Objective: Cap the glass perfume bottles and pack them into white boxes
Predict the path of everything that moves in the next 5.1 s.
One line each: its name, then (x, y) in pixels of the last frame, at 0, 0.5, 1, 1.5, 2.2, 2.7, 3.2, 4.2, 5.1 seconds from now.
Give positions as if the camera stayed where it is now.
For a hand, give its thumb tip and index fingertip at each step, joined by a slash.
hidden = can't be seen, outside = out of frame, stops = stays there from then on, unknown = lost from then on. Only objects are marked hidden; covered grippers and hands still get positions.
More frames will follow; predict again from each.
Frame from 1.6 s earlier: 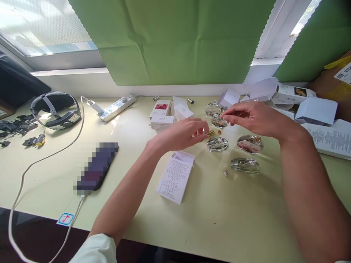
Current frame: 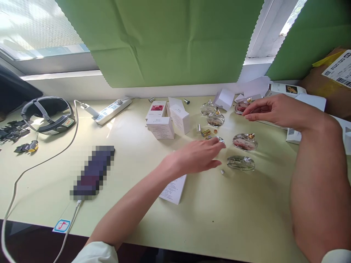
pale green glass perfume bottle: (241, 163) (242, 163) (227, 153) (227, 155) (226, 153) (228, 154) (227, 152) (227, 154) (227, 155)
small spray pump with dip tube: (242, 115) (239, 117) (232, 144) (230, 151) (230, 150) (230, 146) (228, 147) (225, 146) hidden
left hand: (221, 163)/(225, 152) (237, 167)/(233, 163) (221, 158)/(219, 155) (221, 159)/(219, 155) (236, 156)/(225, 154) (235, 150)/(232, 150) (235, 150)/(235, 148) (231, 153)/(236, 151) (225, 155)/(239, 151)
right hand: (245, 118)/(243, 116) (243, 120)/(240, 117) (240, 147)/(232, 149) (236, 149)/(229, 154) (234, 146)/(232, 152) (235, 144)/(235, 150) (257, 139)/(247, 132) (227, 161)/(225, 154) (227, 161)/(224, 153)

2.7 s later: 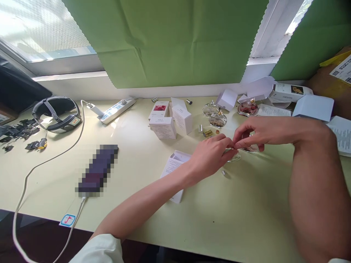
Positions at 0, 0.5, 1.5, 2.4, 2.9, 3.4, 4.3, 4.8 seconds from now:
small spray pump with dip tube: (232, 148) (229, 148) (227, 147) hidden hidden (227, 153) stops
left hand: (237, 151)/(234, 151) (237, 151)/(237, 150) (232, 155)/(238, 152) (227, 156)/(241, 153) (226, 156)/(241, 153) (228, 148)/(240, 139) (190, 137)/(198, 135) (196, 140)/(195, 141)
right hand: (237, 146)/(237, 152) (260, 140)/(249, 134) (229, 162)/(227, 156) (229, 162)/(226, 154) (229, 162)/(226, 155) (229, 162)/(227, 154) (227, 163)/(227, 157) (227, 163)/(227, 157)

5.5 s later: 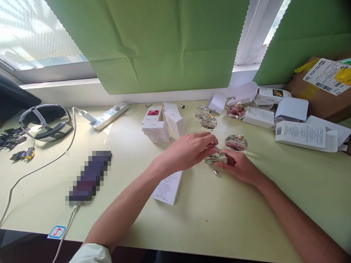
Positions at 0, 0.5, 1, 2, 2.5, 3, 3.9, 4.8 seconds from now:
white perfume box with printed text: (168, 186) (168, 186) (168, 186) (168, 186) (168, 186) (168, 186) (167, 181) (183, 160)
left hand: (217, 148)/(216, 148) (222, 146)/(219, 152) (222, 146)/(214, 158) (224, 145)/(211, 157) (225, 146)/(210, 158) (227, 148)/(212, 159) (180, 169)/(180, 168) (185, 147)/(184, 151)
right hand: (216, 163)/(216, 157) (216, 163)/(215, 156) (216, 164)/(219, 161) (216, 164)/(219, 162) (216, 164)/(218, 161) (215, 164)/(214, 157) (216, 164)/(222, 163) (218, 164)/(221, 162)

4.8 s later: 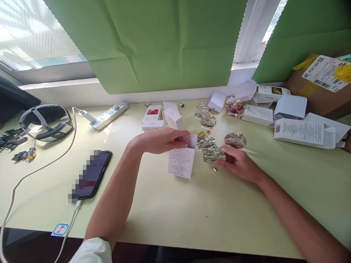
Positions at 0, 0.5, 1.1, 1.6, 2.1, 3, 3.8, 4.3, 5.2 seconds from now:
pale green glass perfume bottle: (214, 156) (233, 115) (197, 131) (194, 138) (192, 141) (194, 147) (194, 150) (197, 154) (198, 155)
white perfume box with printed text: (182, 158) (197, 147) (193, 150) (195, 156) stops
silver cylindrical perfume cap: (217, 150) (263, 92) (202, 114) (191, 128) (185, 131) (184, 143) (184, 144) hidden hidden
left hand: (185, 146)/(184, 149) (194, 144)/(206, 125) (190, 146)/(201, 126) (190, 150)/(191, 145) (188, 148)/(190, 142) (188, 152)/(196, 141) (187, 152)/(189, 149) (191, 156)/(194, 155) (196, 152)/(193, 158)
right hand: (217, 161)/(220, 160) (238, 123)/(235, 120) (201, 136)/(197, 127) (196, 144)/(192, 134) (193, 146)/(189, 136) (194, 155)/(192, 148) (198, 146)/(192, 147) (198, 151)/(195, 132) (202, 156)/(202, 152)

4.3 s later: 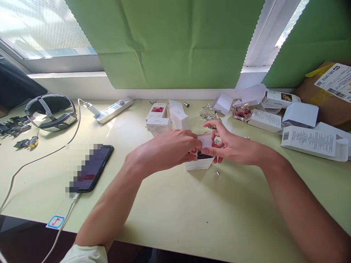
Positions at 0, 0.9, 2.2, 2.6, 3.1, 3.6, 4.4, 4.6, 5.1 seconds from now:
left hand: (197, 157)/(199, 156) (202, 153)/(198, 159) (192, 155)/(197, 148) (194, 148)/(197, 143) (194, 156)/(199, 149) (194, 155)/(199, 149) (194, 158)/(199, 150) stops
right hand: (204, 152)/(201, 132) (208, 157)/(208, 153) (209, 143)/(207, 151) (209, 149)/(207, 154) (211, 158)/(205, 154) (207, 149)/(202, 148) (208, 158)/(201, 150) (207, 158)/(200, 150) (207, 153)/(201, 151)

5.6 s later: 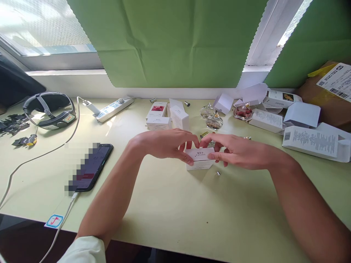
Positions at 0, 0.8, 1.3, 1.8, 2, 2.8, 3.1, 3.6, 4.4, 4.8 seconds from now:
white perfume box with printed text: (200, 159) (200, 159) (200, 159) (200, 158) (199, 158) (201, 158) (192, 154) (167, 138) (164, 136) (164, 136)
left hand: (196, 161)/(197, 151) (196, 158)/(198, 154) (200, 154)/(198, 151) (201, 156)/(192, 155) (201, 156)/(192, 154) (203, 162)/(197, 156) (192, 155)/(186, 152) (170, 136)/(163, 135) (208, 144)/(206, 134) (211, 148)/(205, 143)
right hand: (209, 155)/(201, 150) (208, 155)/(201, 152) (208, 150)/(201, 147) (208, 155)/(197, 149) (208, 155)/(197, 147) (266, 110)/(263, 108) (271, 109)/(270, 109) (251, 114)/(251, 114) (233, 120)/(227, 119) (227, 122)/(222, 121)

